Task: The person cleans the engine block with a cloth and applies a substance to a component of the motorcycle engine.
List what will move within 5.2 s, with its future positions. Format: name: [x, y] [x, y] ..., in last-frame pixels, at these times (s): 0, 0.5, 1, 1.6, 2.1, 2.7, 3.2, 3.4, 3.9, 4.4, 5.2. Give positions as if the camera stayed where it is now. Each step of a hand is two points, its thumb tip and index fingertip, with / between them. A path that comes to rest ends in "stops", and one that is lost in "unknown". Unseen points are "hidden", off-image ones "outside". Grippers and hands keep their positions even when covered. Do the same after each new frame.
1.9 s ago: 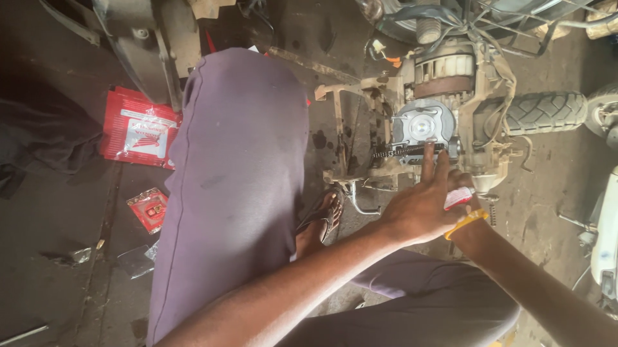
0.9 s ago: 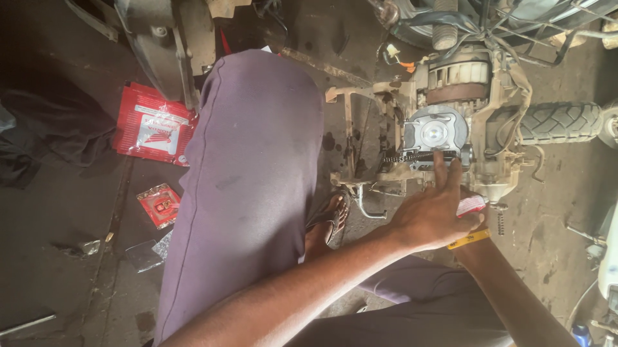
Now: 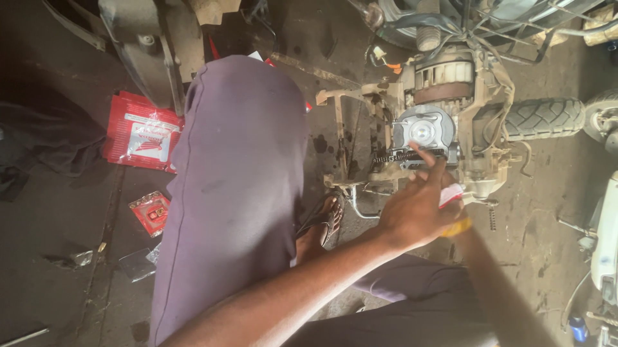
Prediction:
small red and white sealant tube: [451, 195] [398, 202] [404, 209] [383, 211] [383, 212] [382, 213] stops
left hand: [462, 207]/[439, 154] [394, 207]/[394, 201] [393, 219]/[408, 205] [387, 216]/[376, 215] [385, 217]/[372, 218] [384, 218]/[370, 219] [384, 219]/[369, 222] [383, 220]/[366, 225] stops
right hand: [430, 176]/[417, 153] [422, 224]/[419, 201] [416, 234]/[419, 208] [401, 213]/[425, 174] [402, 204]/[418, 166] [397, 199]/[405, 163] [404, 203]/[410, 166] [411, 195]/[409, 160] [406, 192]/[409, 161] [397, 191]/[405, 160] [418, 195]/[411, 163]

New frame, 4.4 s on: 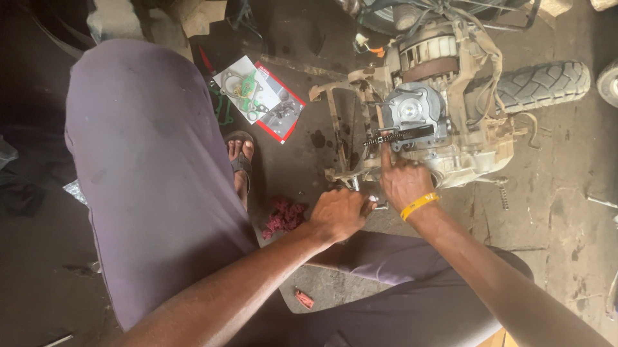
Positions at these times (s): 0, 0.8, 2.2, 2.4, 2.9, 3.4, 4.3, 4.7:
left hand: [372, 202]/[355, 213] [372, 207]/[356, 213] [374, 208]/[357, 213] [370, 207]/[356, 211] [368, 198]/[366, 196] [362, 198]/[369, 194] [367, 198]/[365, 196] [371, 200]/[362, 201]
right hand: [385, 175]/[389, 143] [405, 176]/[392, 144] [395, 177]/[392, 146] [398, 181]/[396, 149] [397, 203]/[392, 181] [392, 212]/[386, 190] [443, 160]/[440, 123] [444, 149]/[434, 112]

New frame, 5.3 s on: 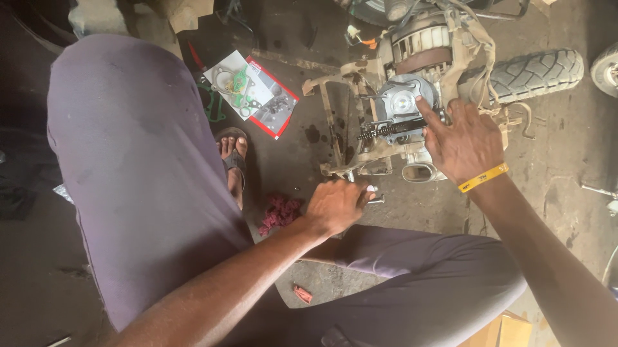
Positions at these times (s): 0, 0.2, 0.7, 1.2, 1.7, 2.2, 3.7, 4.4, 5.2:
right hand: [426, 131]/[421, 99] [427, 136]/[426, 105] [433, 126]/[422, 102] [432, 121]/[416, 104] [448, 122]/[433, 105] [429, 120]/[416, 90] [437, 120]/[415, 106] [428, 138]/[418, 117] [423, 147]/[411, 117]

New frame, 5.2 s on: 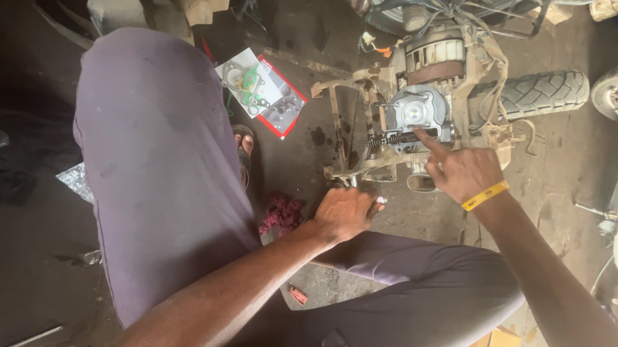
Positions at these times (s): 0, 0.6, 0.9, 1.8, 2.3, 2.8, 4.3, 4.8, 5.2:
left hand: [381, 205]/[362, 208] [379, 206]/[359, 209] [378, 206]/[358, 210] [377, 201]/[361, 204] [374, 197]/[374, 193] [371, 195]/[370, 197] [377, 200]/[356, 209] stops
right hand: [430, 160]/[420, 129] [438, 163]/[431, 130] [449, 163]/[439, 128] [442, 184]/[432, 160] [405, 214]/[395, 193] [412, 209]/[405, 192] [414, 173]/[421, 142] [430, 168]/[432, 138] [409, 173]/[411, 144]

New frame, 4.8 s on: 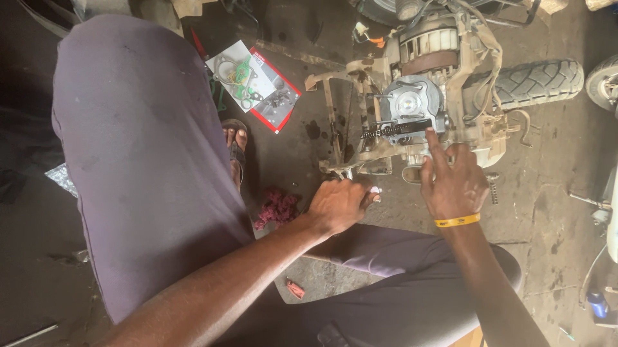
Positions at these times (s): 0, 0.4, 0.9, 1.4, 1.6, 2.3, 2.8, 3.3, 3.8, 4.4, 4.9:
small red and white sealant tube: [375, 190] [374, 191] [375, 190] [374, 190] [374, 189] [375, 190] [375, 190] [373, 191] [372, 192] [369, 194] [368, 177]
left hand: [374, 194]/[357, 200] [374, 194]/[355, 202] [373, 196]/[360, 196] [373, 195]/[366, 192] [372, 194]/[362, 196] [376, 196]/[364, 195] [372, 195]/[363, 196] [372, 196]/[361, 197] [374, 198]/[360, 199] [358, 206]/[350, 200] [362, 178]/[361, 178]
right hand: [427, 160]/[428, 131] [406, 166]/[407, 137] [391, 167]/[390, 141] [390, 167]/[392, 140] [402, 161]/[410, 135] [393, 171]/[391, 143] [394, 174]/[396, 156] [385, 179]/[388, 151] [387, 178]/[389, 162] [396, 176]/[392, 139] [389, 178]/[385, 161]

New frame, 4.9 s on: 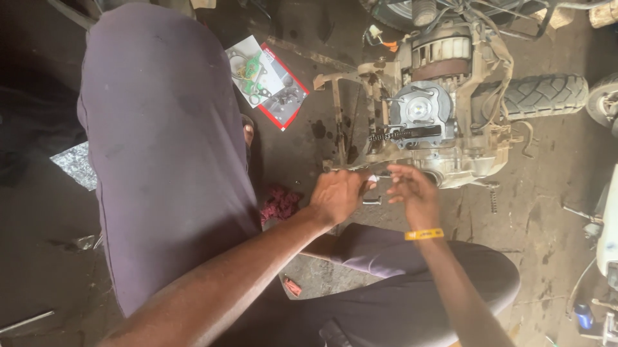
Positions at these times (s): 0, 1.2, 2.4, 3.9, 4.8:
left hand: [367, 180]/[365, 181] [362, 197]/[350, 200] [363, 201]/[354, 199] [368, 191]/[364, 189] [371, 193]/[365, 191]
right hand: [394, 182]/[390, 165] [381, 176]/[398, 139] [375, 162]/[391, 132] [423, 125]/[398, 95] [422, 121]/[401, 99]

